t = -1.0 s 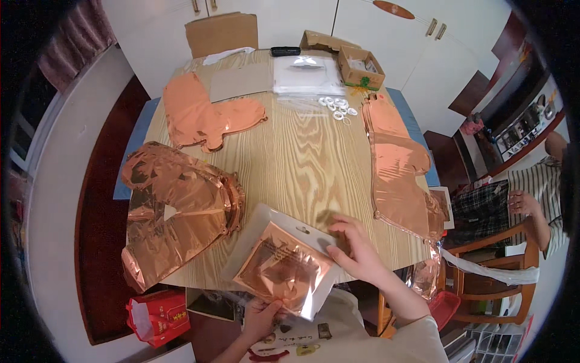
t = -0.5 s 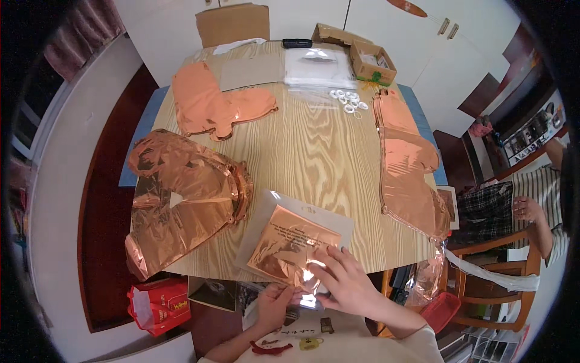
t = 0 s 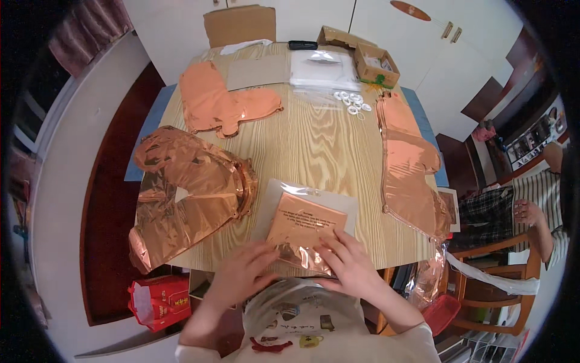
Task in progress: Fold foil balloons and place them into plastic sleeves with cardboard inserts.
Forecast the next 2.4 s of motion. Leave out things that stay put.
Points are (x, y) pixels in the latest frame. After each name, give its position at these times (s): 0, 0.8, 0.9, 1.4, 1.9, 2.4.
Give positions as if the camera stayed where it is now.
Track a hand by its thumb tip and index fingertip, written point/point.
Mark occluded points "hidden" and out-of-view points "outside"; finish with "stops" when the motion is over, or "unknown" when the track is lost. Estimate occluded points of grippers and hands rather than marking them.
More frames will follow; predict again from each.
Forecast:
plastic sleeve with folded copper balloon and cardboard insert: (306, 228) (307, 217) (308, 215) (307, 196) (312, 196) (305, 195)
small white ribbon coil: (353, 110) (353, 110) (353, 110) (353, 110) (353, 111) (327, 224)
left hand: (273, 275)/(277, 253) (272, 253)/(282, 239) (275, 252)/(286, 235) (278, 226)/(287, 206) (275, 217)/(278, 208) (273, 217)/(274, 210)
right hand: (322, 278)/(320, 248) (341, 259)/(327, 243) (339, 256)/(326, 240) (340, 221)/(335, 209) (352, 117)/(355, 115) (347, 231)/(342, 224)

